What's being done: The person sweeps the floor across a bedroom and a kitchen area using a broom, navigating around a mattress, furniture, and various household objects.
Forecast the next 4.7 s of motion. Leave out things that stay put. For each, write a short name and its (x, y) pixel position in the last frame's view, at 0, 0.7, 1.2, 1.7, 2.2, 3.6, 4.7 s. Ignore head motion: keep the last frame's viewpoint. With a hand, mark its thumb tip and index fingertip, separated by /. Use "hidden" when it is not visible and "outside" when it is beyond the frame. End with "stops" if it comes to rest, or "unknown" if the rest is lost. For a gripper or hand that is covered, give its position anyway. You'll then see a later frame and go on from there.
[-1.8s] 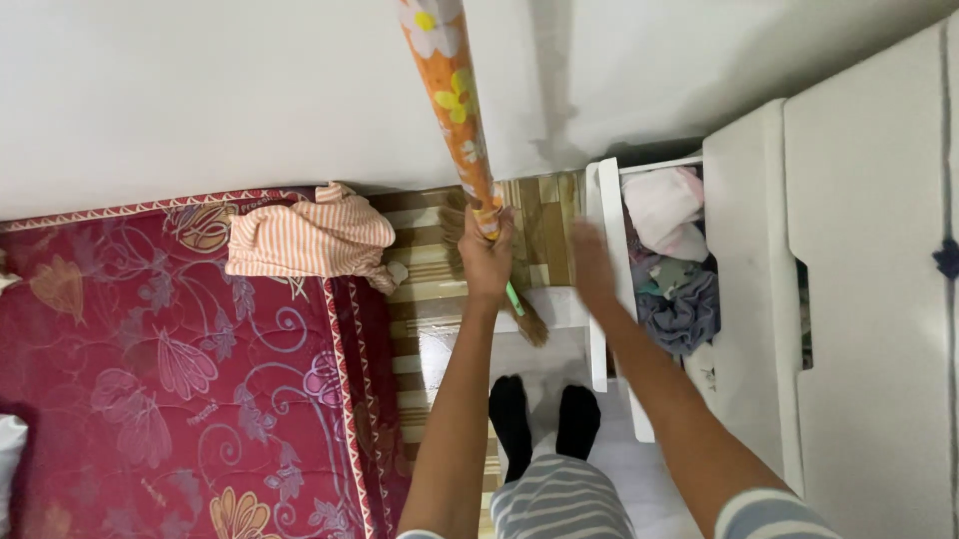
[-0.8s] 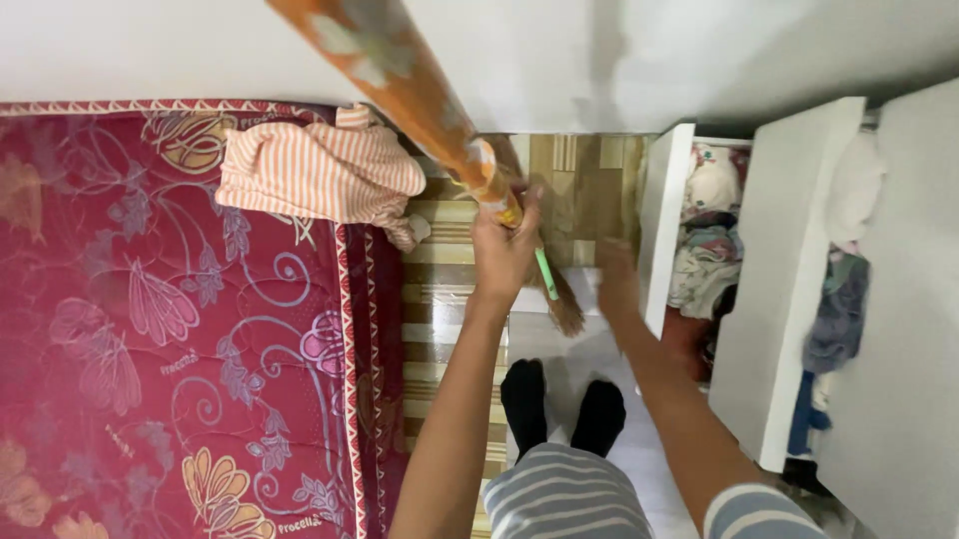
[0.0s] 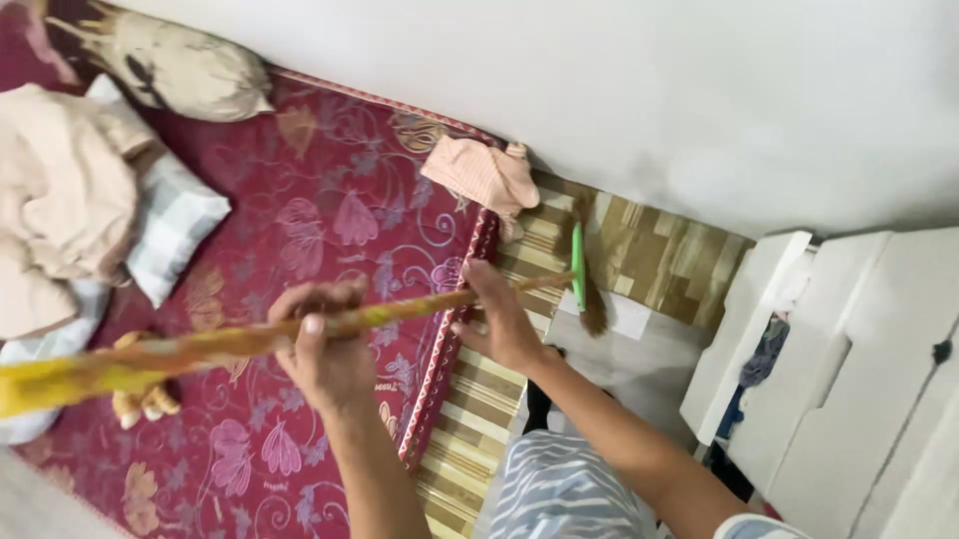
orange-handled broom with green head: (405, 310) (476, 494) (414, 372) (343, 299) (315, 329) outside outside
orange and white striped garment: (482, 175) (482, 175) (482, 175) (482, 175) (485, 178) (299, 205) (299, 205)
left hand: (318, 324)/(306, 297) outside (381, 360)/(380, 366) (351, 277)/(349, 283) (325, 301)/(327, 307) outside outside
right hand: (456, 326)/(466, 277) (499, 463)/(495, 451) (473, 351)/(466, 314) (492, 217)/(482, 207) (468, 180)/(468, 172) outside outside

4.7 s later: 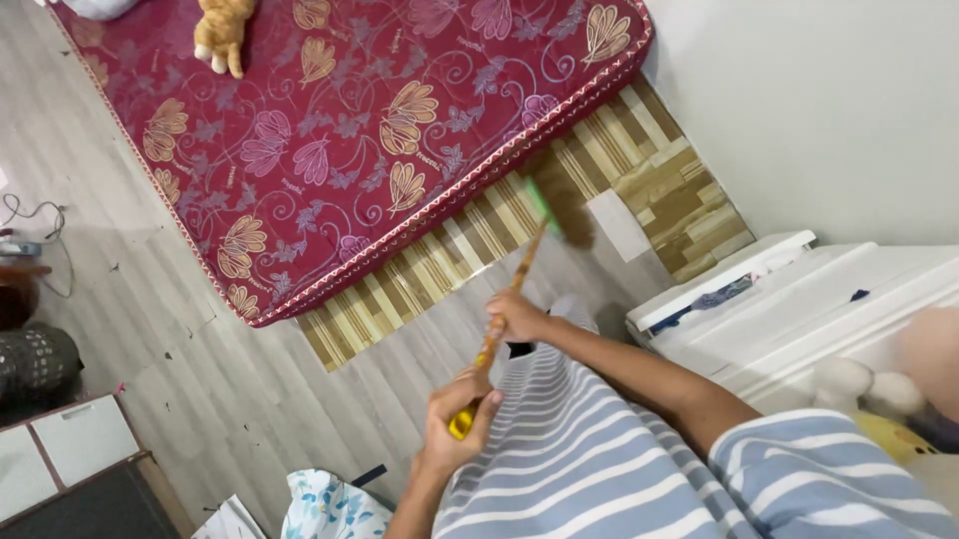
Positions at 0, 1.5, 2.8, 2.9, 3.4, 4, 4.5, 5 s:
orange-handled broom with green head: (502, 314) (451, 361) (363, 381) (341, 388) (327, 364) (545, 294) (601, 239) (617, 282)
left hand: (499, 393)/(491, 404) (466, 480)/(463, 477) (325, 476)/(330, 480) (366, 437)/(360, 445) (314, 393)/(312, 399) (733, 263)/(698, 266) (635, 161)/(626, 172) (656, 216)/(651, 236)
right hand: (494, 336)/(501, 322) (434, 385)/(447, 378) (412, 395)/(406, 384) (378, 399)/(381, 387) (389, 367)/(387, 348) (575, 258)/(570, 273) (604, 218)/(604, 227) (627, 235)/(626, 249)

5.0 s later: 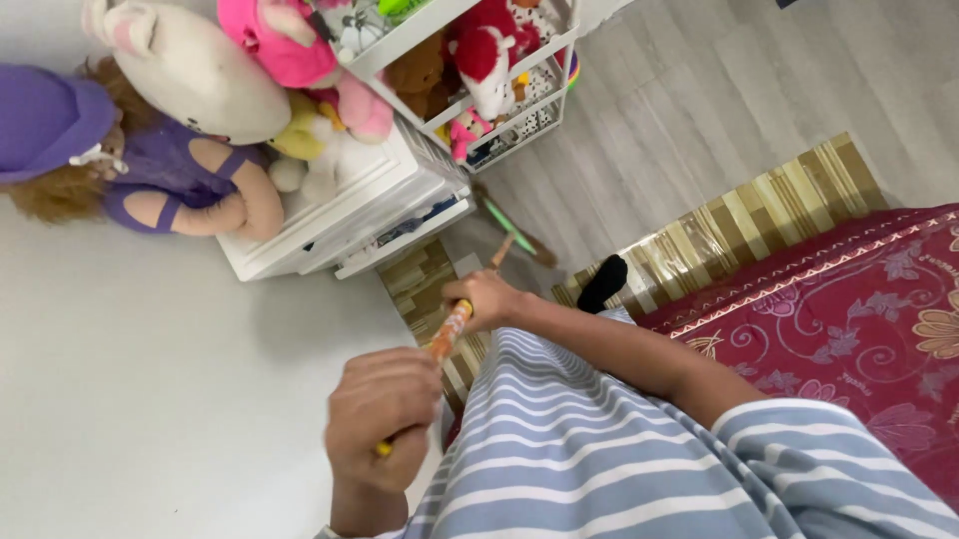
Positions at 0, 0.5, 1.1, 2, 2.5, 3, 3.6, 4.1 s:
orange-handled broom with green head: (468, 304) (594, 236) (708, 205) (730, 43) outside outside outside outside
left hand: (424, 424)/(428, 414) (517, 323)/(534, 311) (679, 226)/(690, 229) outside outside outside outside outside
right hand: (461, 319)/(463, 307) (558, 254)/(565, 242) (660, 220)/(671, 217) (671, 89)/(683, 94) outside outside outside outside

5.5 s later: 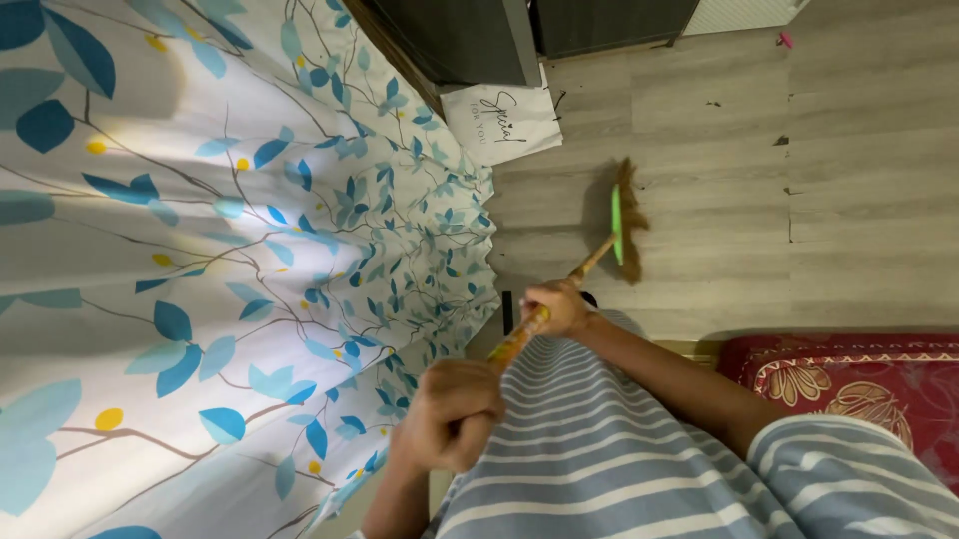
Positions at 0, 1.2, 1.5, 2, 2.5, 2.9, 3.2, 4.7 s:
orange-handled broom with green head: (547, 308) (551, 55) (642, 57) (787, 4) outside outside outside outside
left hand: (479, 414)/(490, 420) (499, 29)/(503, 27) outside/(554, 1) outside outside outside outside outside
right hand: (523, 307)/(535, 305) (530, 99)/(542, 92) (604, 108)/(620, 98) (707, 62)/(724, 59) (749, 20)/(766, 15) (929, 52)/(947, 55) (881, 45)/(865, 82) outside

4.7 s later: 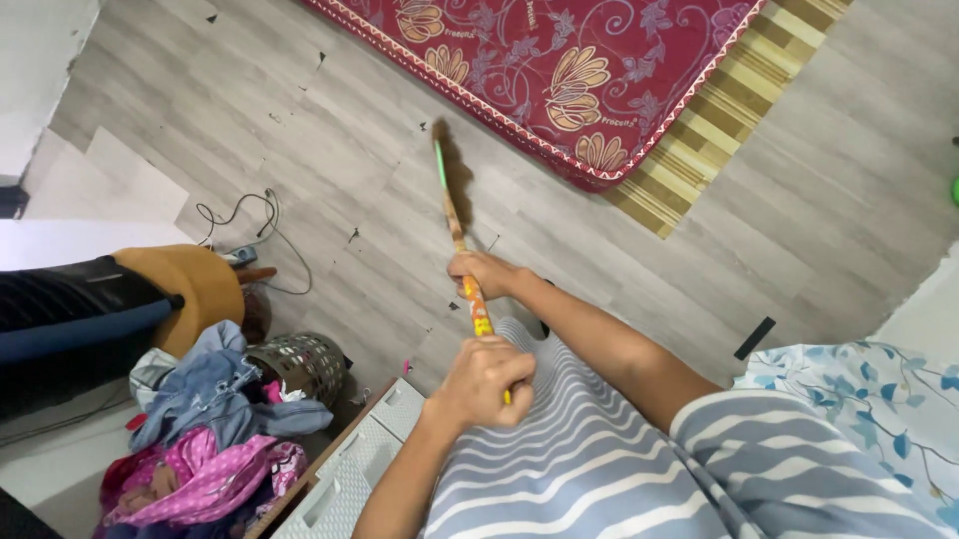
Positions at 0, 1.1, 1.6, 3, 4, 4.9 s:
orange-handled broom with green head: (470, 281) (332, 149) (333, 81) (443, 205) (241, 314) (72, 253)
left hand: (514, 390)/(509, 387) (201, 216)/(181, 195) (401, 133)/(400, 127) (410, 107)/(398, 101) (185, 343)/(182, 342) outside
right hand: (458, 292)/(466, 281) (367, 209)/(371, 196) (368, 121)/(353, 112) (511, 234)/(501, 229) (292, 321)/(301, 309) (205, 281)/(200, 271)

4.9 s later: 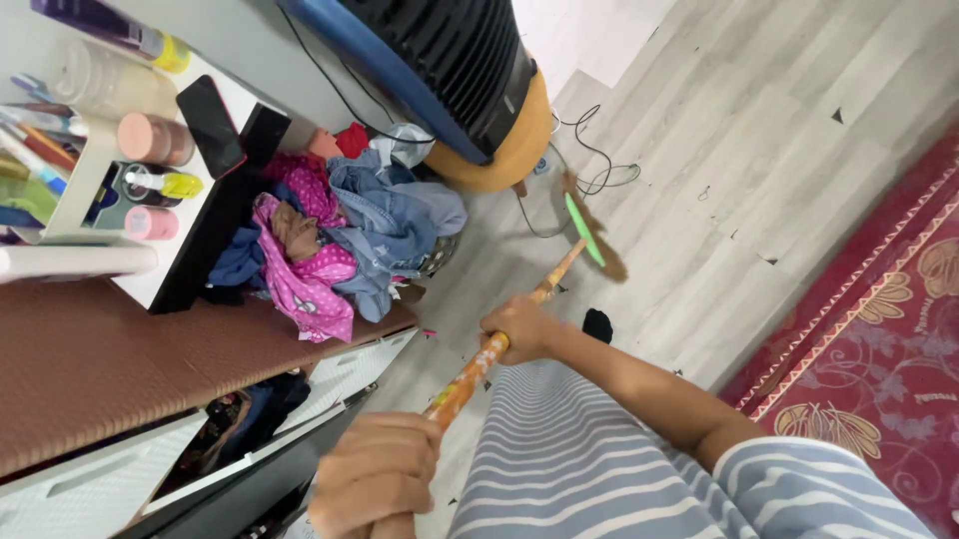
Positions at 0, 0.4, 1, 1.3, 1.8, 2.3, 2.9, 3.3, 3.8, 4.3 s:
orange-handled broom with green head: (505, 335) (570, 259) (542, 255) (519, 334) (580, 245) (597, 137) (595, 157) (628, 149) (743, 171) (841, 184)
black power cord: (589, 168) (586, 117) (572, 71) stops
left hand: (437, 490)/(427, 488) (554, 347)/(557, 354) (576, 341)/(579, 344) (462, 461)/(455, 460) (584, 317)/(583, 313) (507, 208)/(524, 200) (551, 178)/(552, 171) (516, 79)/(531, 63) (720, 178)/(733, 179) (889, 113)/(913, 115)
right hand: (486, 346)/(498, 338) (571, 276)/(568, 271) (546, 283)/(543, 273) (514, 368)/(517, 357) (577, 266)/(571, 253) (561, 152)/(586, 159) (575, 160)/(573, 174) (581, 154)/(588, 177) (683, 175)/(691, 179) (736, 198)/(752, 198)

